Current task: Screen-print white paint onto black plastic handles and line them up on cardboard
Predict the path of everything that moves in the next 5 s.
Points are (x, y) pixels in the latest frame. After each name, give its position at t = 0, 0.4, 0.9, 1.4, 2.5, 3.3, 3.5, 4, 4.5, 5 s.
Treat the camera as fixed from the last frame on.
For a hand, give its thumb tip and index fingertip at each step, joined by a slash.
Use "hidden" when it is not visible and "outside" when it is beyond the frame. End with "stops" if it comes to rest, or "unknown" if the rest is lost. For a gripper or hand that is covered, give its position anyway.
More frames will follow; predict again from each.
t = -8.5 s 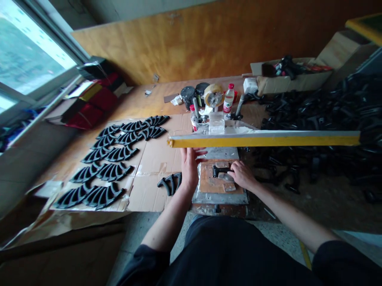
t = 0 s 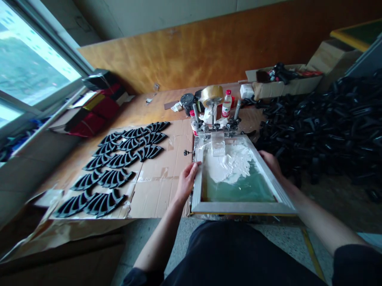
screen printing frame with yellow edge: (232, 172) (229, 173) (230, 174) (233, 173) (241, 135) (231, 174) (229, 173) (229, 174) (229, 174) (242, 129)
paint-covered squeegee: (218, 145) (220, 161) (220, 179) (216, 144) (216, 144) (216, 144) (217, 150) (226, 178) (216, 156) (213, 122)
left hand: (197, 165)/(201, 163) (202, 175)/(200, 169) (202, 175)/(201, 170) (192, 160)/(199, 161) (182, 183)/(179, 187) (199, 173)/(199, 169) (204, 178)/(201, 171) (202, 177)/(200, 173) (203, 176)/(200, 170) (186, 141)/(193, 138)
right hand: (252, 154)/(249, 155) (221, 166)/(219, 165) (228, 179)/(221, 180) (239, 132)/(238, 128) (261, 170)/(255, 165) (250, 150)/(248, 148) (221, 154)/(219, 141) (231, 177)/(226, 181) (217, 162)/(210, 152) (238, 158)/(241, 159)

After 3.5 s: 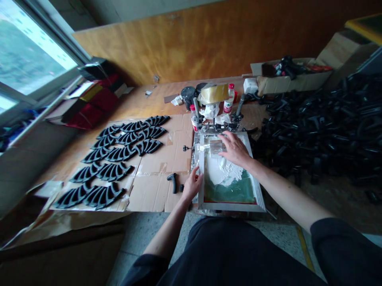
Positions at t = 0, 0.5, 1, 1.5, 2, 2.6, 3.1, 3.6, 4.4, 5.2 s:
screen printing frame with yellow edge: (228, 170) (228, 171) (229, 171) (244, 126) (241, 131) (241, 131) (235, 165) (229, 171) (229, 172) (244, 130)
paint-covered squeegee: (217, 147) (226, 176) (216, 153) (214, 118) (214, 118) (214, 118) (214, 118) (218, 159) (218, 151) (217, 118)
black plastic handle: hidden hidden hidden (224, 170) (190, 176) (176, 184) (174, 181) stops
black plastic handle: hidden hidden hidden hidden hidden (238, 162) hidden hidden hidden (204, 180)
left hand: (203, 174)/(200, 168) (201, 174)/(199, 169) (202, 173)/(199, 167) (185, 137)/(193, 134) (193, 176)/(197, 182) (177, 162)/(179, 167) (189, 154)/(199, 156) (202, 174)/(199, 167) (202, 171)/(198, 165) (211, 178)/(217, 183)
right hand: (221, 151)/(219, 138) (231, 175)/(226, 179) (217, 159)/(210, 149) (238, 156)/(241, 157) (240, 162)/(235, 163) (244, 166)/(238, 159) unknown

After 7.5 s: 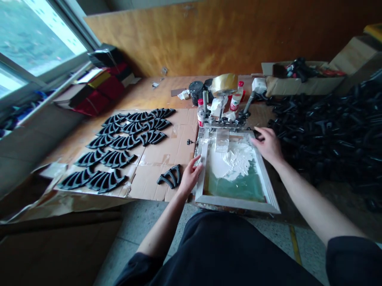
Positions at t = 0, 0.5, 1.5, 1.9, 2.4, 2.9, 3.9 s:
screen printing frame with yellow edge: (233, 168) (231, 167) (249, 136) (251, 128) (251, 128) (251, 128) (232, 167)
paint-covered squeegee: (222, 142) (225, 171) (229, 114) stops
black plastic handle: hidden hidden (227, 165) (217, 168) (158, 186) (159, 185) (161, 182)
left hand: (202, 164)/(202, 158) (203, 169)/(201, 162) (190, 127)/(201, 128) (217, 167)/(223, 173) (165, 183)/(169, 191) (171, 162)/(174, 168) (204, 172)/(201, 164)
right hand: (253, 139)/(255, 129) (233, 171)/(228, 174) (257, 140)/(256, 142) (222, 172)/(223, 172) (268, 159)/(273, 159) (260, 154)/(258, 151) (235, 145)/(236, 133)

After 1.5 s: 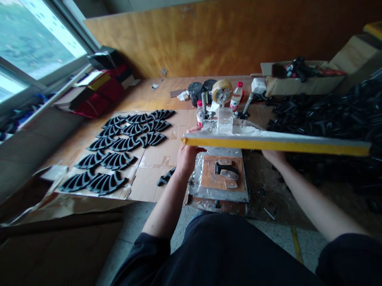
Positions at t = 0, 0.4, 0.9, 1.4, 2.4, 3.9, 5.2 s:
screen printing frame with yellow edge: (248, 138) (250, 129) (250, 129) (250, 129) (232, 169) (253, 125) hidden
black plastic handle: (171, 177) (171, 177) (171, 177) (171, 177) (171, 177) hidden (168, 169)
black plastic handle: (162, 181) (162, 181) (162, 181) (162, 181) (162, 181) hidden (158, 169)
black plastic handle: (226, 168) (216, 170) (158, 188) (159, 187) (160, 184) (160, 184) (146, 169)
black plastic handle: hidden hidden hidden (257, 153) hidden (226, 168) (153, 174)
left hand: (189, 130)/(199, 130) (217, 169)/(223, 175) (165, 185)/(169, 192) (170, 164)/(173, 170) (203, 173)/(201, 165) (188, 127)/(201, 126) (158, 174)/(155, 175)
right hand: (257, 141)/(256, 143) (222, 173)/(223, 174) (268, 159)/(273, 159) (260, 155)/(258, 152) (235, 146)/(235, 134) (240, 159)/(242, 159) (172, 181)/(174, 177)

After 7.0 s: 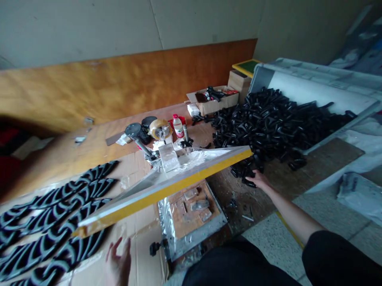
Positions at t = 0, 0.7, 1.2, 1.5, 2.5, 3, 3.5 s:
screen printing frame with yellow edge: (182, 176) (189, 162) (201, 196) (200, 194) (202, 195) (199, 159) (199, 159)
paint-covered squeegee: (169, 158) (169, 158) (169, 158) (178, 185) (172, 154) stops
black plastic handle: (249, 174) (190, 203) hidden hidden hidden (185, 202) (141, 243)
black plastic handle: (249, 183) (249, 183) (249, 183) (249, 183) (249, 183) (249, 183) (231, 185)
left hand: (128, 238)/(122, 236) (123, 191)/(137, 186) (162, 218)/(164, 209) (172, 217)/(167, 208) (143, 214)/(157, 206) (183, 209)/(194, 208) (148, 245)/(146, 254)
right hand: (248, 177)/(251, 172) (196, 199)/(189, 200) (211, 166)/(209, 163) (182, 189)/(179, 184) (193, 153)/(191, 148) (191, 206)/(193, 205) (236, 183)/(231, 181)

